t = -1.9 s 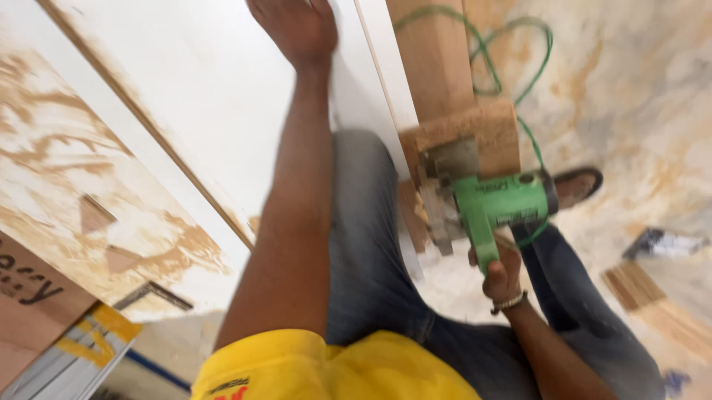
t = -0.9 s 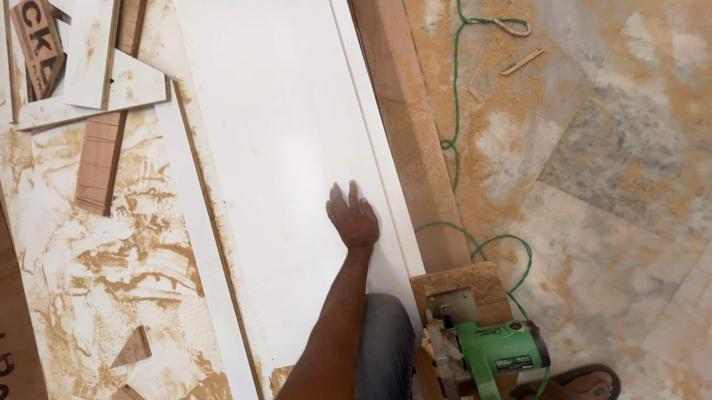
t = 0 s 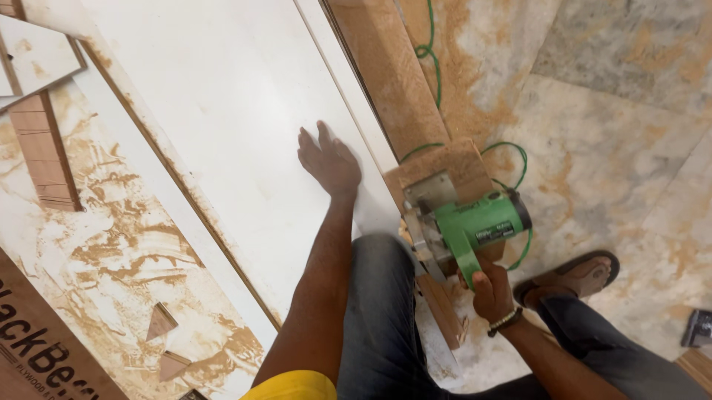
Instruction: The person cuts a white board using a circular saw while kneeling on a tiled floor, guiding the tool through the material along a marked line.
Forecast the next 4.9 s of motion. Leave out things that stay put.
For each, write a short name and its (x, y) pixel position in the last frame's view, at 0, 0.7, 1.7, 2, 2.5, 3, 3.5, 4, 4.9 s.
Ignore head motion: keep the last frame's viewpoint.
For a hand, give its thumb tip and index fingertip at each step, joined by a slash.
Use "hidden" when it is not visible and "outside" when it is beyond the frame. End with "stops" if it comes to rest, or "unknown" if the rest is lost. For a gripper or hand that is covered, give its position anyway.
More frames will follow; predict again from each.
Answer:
green circular saw with wooden base: (458, 220) (429, 175) (401, 94) (397, 84) (400, 63) (399, 59) (384, 2) outside outside
left hand: (338, 142)/(319, 123) (330, 148)/(313, 132) (328, 122)/(310, 100) (315, 103)/(300, 81) outside outside outside outside outside
right hand: (481, 272)/(462, 274) (450, 217)/(433, 226) (418, 132)/(405, 146) (414, 118)/(400, 138) (425, 91)/(407, 115) (425, 83)/(411, 112) (408, 28)/(392, 65) outside/(358, 12) outside

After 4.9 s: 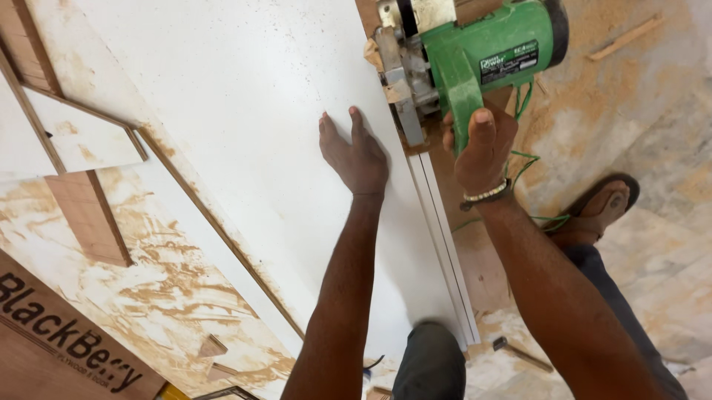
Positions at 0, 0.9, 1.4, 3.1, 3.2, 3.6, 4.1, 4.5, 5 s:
green circular saw with wooden base: (458, 56) (480, 61) (480, 48) hidden outside outside (587, 118) (587, 148) (579, 129)
left hand: (361, 132)/(354, 105) (354, 106)/(349, 81) (327, 15)/outside (341, 32)/outside (337, 29)/outside (331, 33)/outside (320, 25)/outside (306, 45)/(289, 28) (420, 278)/(407, 264)
right hand: (490, 109)/(450, 122) (507, 109)/(475, 101) (515, 113)/(466, 121) unknown

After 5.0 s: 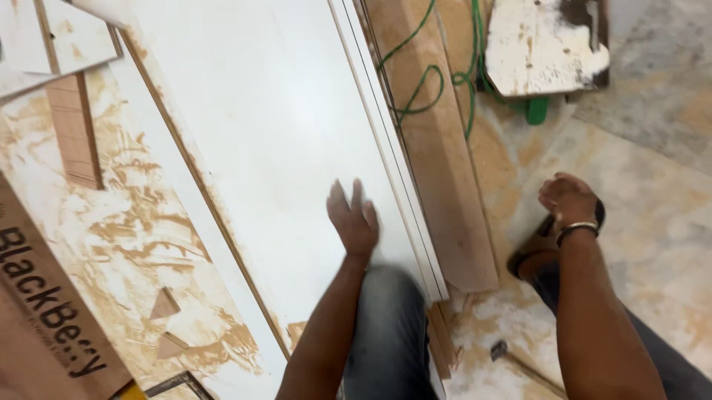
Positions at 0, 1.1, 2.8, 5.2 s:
left hand: (366, 198)/(351, 179) (351, 181)/(333, 161) (357, 173)/(341, 152) unknown
right hand: (570, 175)/(567, 174) (452, 266)/(439, 258) (431, 266)/(432, 268) (430, 277)/(427, 281)

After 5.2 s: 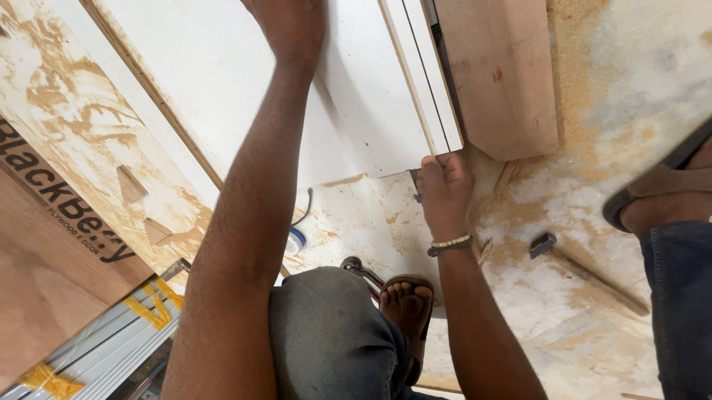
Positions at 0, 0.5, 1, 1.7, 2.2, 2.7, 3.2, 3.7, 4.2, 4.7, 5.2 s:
right hand: (428, 156)/(425, 162) (427, 155)/(426, 165) (424, 150)/(423, 160) (427, 152)/(422, 165) (409, 127)/(410, 143) (408, 118)/(409, 131) (411, 118)/(410, 130) (410, 117)/(411, 131) (422, 152)/(419, 164) (406, 146)/(408, 160) (481, 135)/(478, 129)

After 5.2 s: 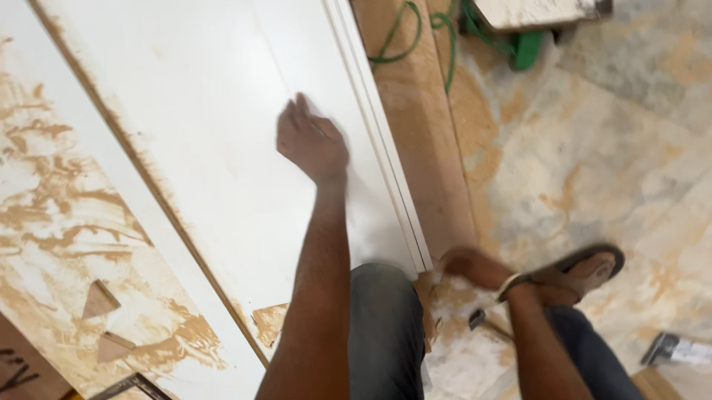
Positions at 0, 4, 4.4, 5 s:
green circular saw with wooden base: (534, 17) (504, 283) (474, 280) (472, 266)
left hand: (314, 119)/(296, 97) (323, 113)/(312, 112) (326, 112)/(310, 106) (319, 113)/(303, 102)
right hand: (447, 262)/(442, 257) (555, 362)/(516, 343) (512, 362)/(482, 352) (501, 346)/(473, 333)

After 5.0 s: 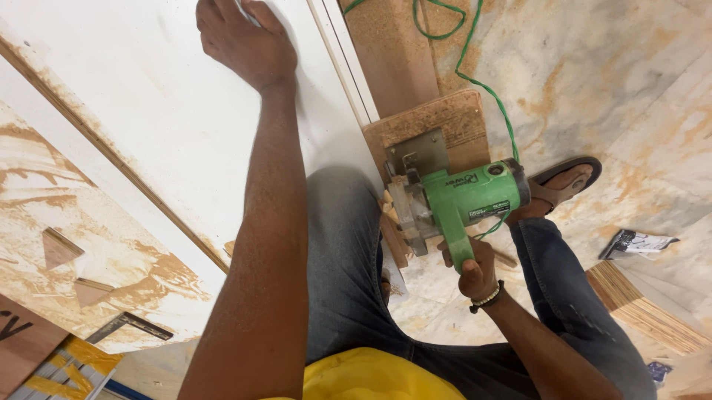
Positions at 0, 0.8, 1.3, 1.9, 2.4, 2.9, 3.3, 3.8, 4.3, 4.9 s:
green circular saw with wooden base: (445, 187) (465, 176) (506, 174) (453, 196) (448, 193) (442, 169) (435, 117) (425, 32) outside outside
right hand: (472, 262)/(443, 248) (508, 247)/(470, 222) (549, 240)/(511, 218) (483, 269)/(453, 251) (471, 265)/(445, 252) (467, 241)/(438, 231) (466, 197)/(434, 192) (463, 114)/(425, 116) (461, 55)/(419, 65) (454, 45)/(411, 54)

